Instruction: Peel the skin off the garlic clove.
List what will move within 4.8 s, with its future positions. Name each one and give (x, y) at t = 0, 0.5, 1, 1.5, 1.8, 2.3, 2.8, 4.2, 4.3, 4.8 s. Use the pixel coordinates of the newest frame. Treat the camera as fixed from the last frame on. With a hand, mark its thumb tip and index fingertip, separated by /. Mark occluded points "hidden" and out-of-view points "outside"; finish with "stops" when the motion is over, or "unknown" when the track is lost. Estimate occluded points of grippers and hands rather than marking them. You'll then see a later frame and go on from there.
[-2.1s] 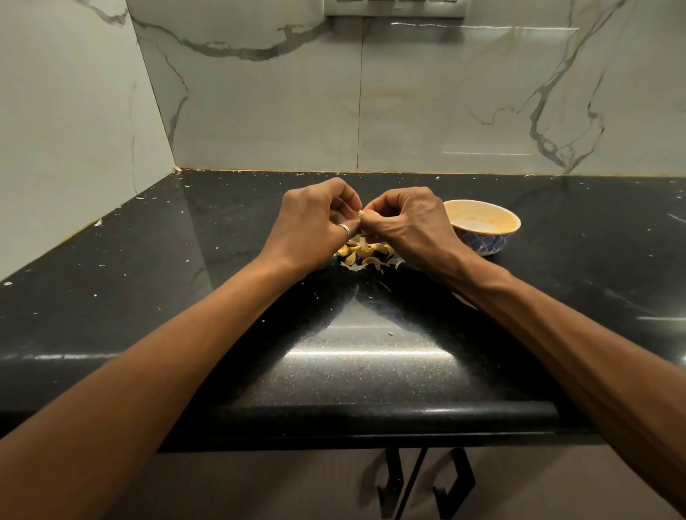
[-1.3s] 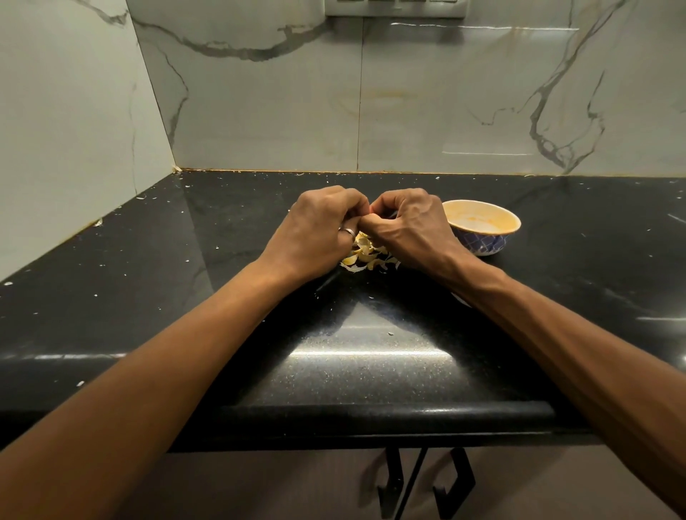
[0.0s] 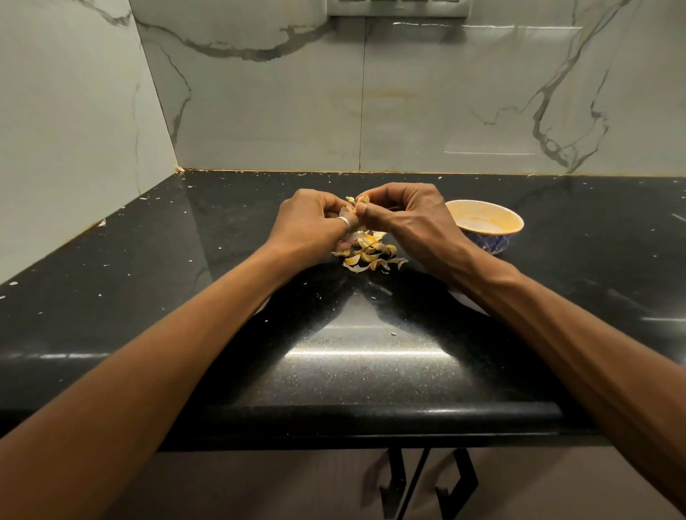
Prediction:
garlic clove: (360, 202) (367, 207) (368, 213) (367, 209) (360, 210) (357, 210) stops
left hand: (356, 215)/(356, 218) (361, 224)/(367, 226) (331, 212)/(336, 212) (354, 205)/(357, 199) (359, 207)/(359, 205) (353, 210)/(354, 216) (350, 214)/(351, 217) (352, 218)/(359, 218) (352, 217)/(360, 216) (348, 211)/(353, 211)
right hand: (359, 208)/(357, 204) (374, 197)/(368, 210) (374, 205)/(369, 212) (369, 218)/(362, 210) (362, 220)/(361, 214) (356, 220)/(360, 213) (365, 217)/(360, 212) (359, 210)/(357, 214) (360, 210)/(359, 214) (358, 216)/(356, 216)

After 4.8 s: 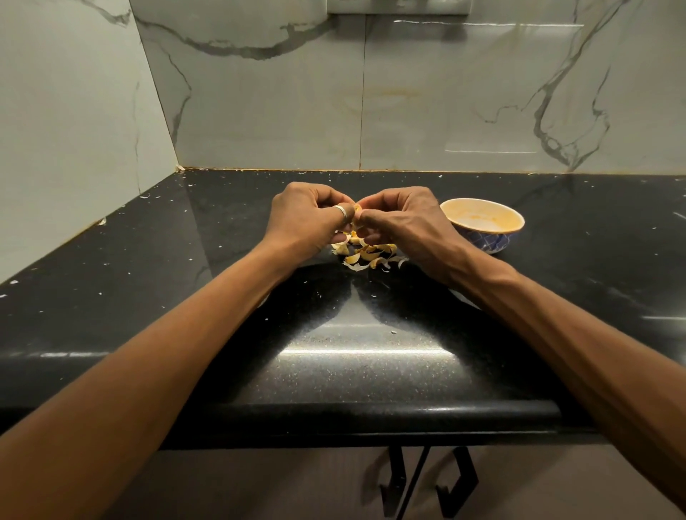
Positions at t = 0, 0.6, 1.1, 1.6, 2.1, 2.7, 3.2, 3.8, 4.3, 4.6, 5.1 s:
small garlic clove: hidden hidden hidden hidden hidden hidden (360, 249) (353, 220) (361, 214) (356, 220) (355, 217)
left hand: (348, 210)/(353, 210) (353, 208)/(358, 206) (359, 209)/(357, 204) (356, 213)/(356, 202) (346, 204)/(350, 197) (357, 207)/(341, 203) (323, 200)/(332, 200) (339, 205)/(351, 209) (355, 227)/(368, 209) (364, 230)/(360, 219) (346, 219)/(348, 212)
right hand: (358, 214)/(356, 214) (361, 208)/(357, 206) (371, 210)/(364, 210) (358, 208)/(358, 211) (370, 203)/(364, 206) (365, 240)/(360, 243) (362, 247)/(358, 243) (353, 226)/(348, 218) (361, 224)/(362, 198) (355, 227)/(354, 207) (356, 227)/(352, 211)

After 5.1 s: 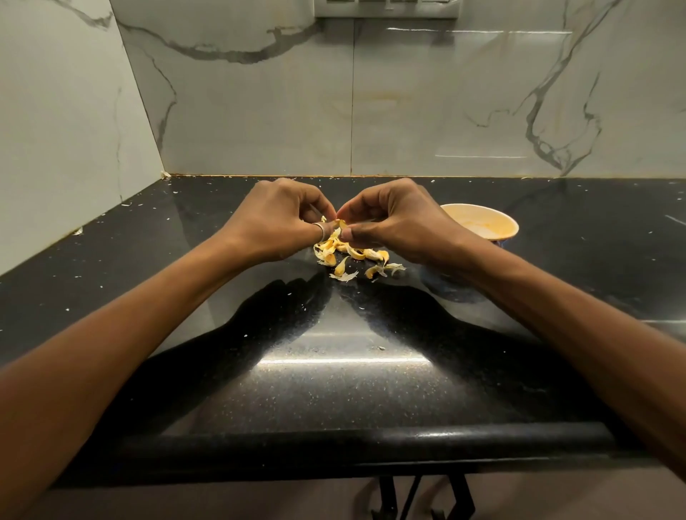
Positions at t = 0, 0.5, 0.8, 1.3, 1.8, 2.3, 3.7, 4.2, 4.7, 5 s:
small garlic clove: (342, 224) (343, 216) (345, 216) (351, 206) (350, 216) (344, 213) (348, 211) (339, 199) (346, 206) (346, 220)
left hand: (333, 227)/(335, 219) (342, 220)/(340, 218) (346, 222)/(339, 220) (326, 221)/(324, 229) (357, 227)/(355, 229) (342, 221)/(344, 228) (346, 222)/(350, 222) (336, 209)/(339, 211) (346, 214)/(350, 227) (341, 223)/(346, 227)
right hand: (344, 235)/(339, 218) (348, 226)/(343, 214) (348, 229)/(343, 215) (351, 215)/(345, 202) (351, 209)/(352, 205) (351, 206)/(347, 208) (353, 213)/(354, 224) (348, 217)/(357, 232) (352, 206)/(349, 208) (351, 209)/(348, 217)

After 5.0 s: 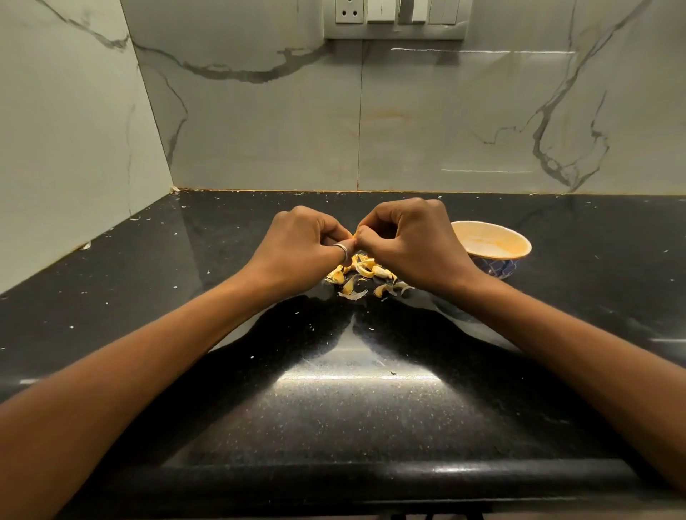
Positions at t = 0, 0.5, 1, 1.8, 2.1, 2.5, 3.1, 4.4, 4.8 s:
small garlic clove: (355, 237) (352, 237) (354, 237) (357, 221) (352, 216) (356, 217) (355, 229) (351, 235) (353, 240)
left hand: (350, 240)/(355, 244) (334, 253)/(353, 248) (338, 250)/(357, 246) (349, 232)/(356, 233) (345, 228)/(350, 234) (347, 231)/(353, 238) (347, 228)/(351, 232) (343, 234)/(348, 238) (343, 235)/(349, 243)
right hand: (361, 226)/(357, 235) (348, 233)/(358, 239) (347, 235)/(362, 240) (369, 228)/(366, 240) (365, 238)/(365, 239) (356, 226)/(352, 219) (352, 234)/(359, 230) (342, 243)/(358, 232) (342, 248)/(356, 241)

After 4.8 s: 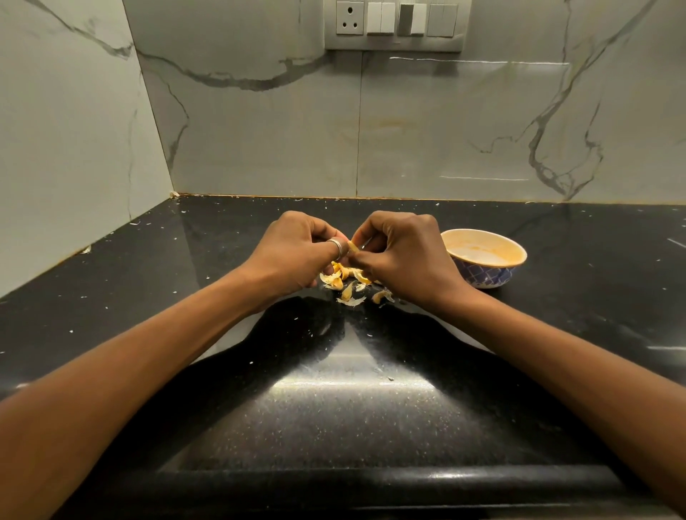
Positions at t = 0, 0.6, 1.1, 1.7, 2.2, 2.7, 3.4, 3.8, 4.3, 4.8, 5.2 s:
left hand: (342, 242)/(348, 249) (345, 244)/(347, 255) (338, 239)/(341, 245) (343, 239)/(341, 244) (350, 245)/(346, 250) (346, 249)/(338, 255) (353, 245)/(349, 246) (354, 244)/(350, 250) (348, 245)/(350, 246) (343, 240)/(341, 245) (343, 232)/(344, 219)
right hand: (341, 254)/(355, 247) (344, 252)/(347, 247) (353, 247)/(352, 240) (361, 244)/(350, 239) (354, 248)/(352, 241) (358, 253)/(355, 249) (358, 244)/(354, 243) (361, 248)/(353, 246) stops

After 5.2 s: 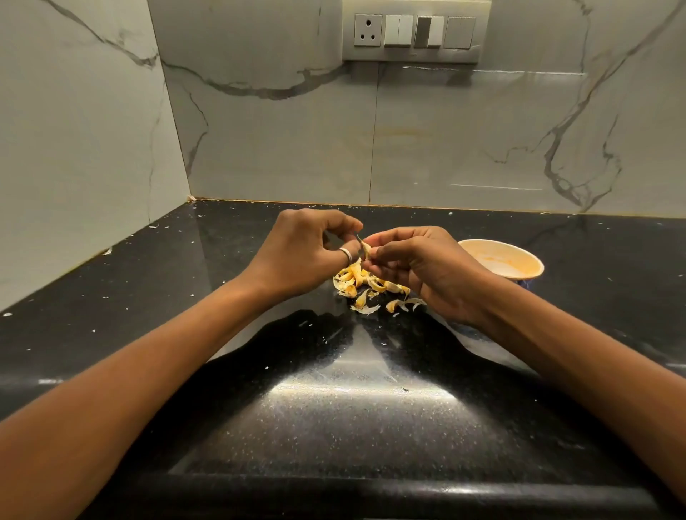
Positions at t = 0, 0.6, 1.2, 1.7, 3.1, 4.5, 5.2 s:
left hand: (358, 241)/(360, 228) (361, 247)/(355, 250) (358, 251)/(344, 254) (334, 233)/(336, 237) (371, 258)/(367, 251) (363, 255)/(360, 248) (364, 249)/(364, 249)
right hand: (375, 260)/(364, 252) (372, 255)/(365, 253) (374, 255)/(366, 255) (378, 245)/(366, 243) (378, 253)/(370, 252) (368, 256)/(360, 247) (368, 256)/(361, 243)

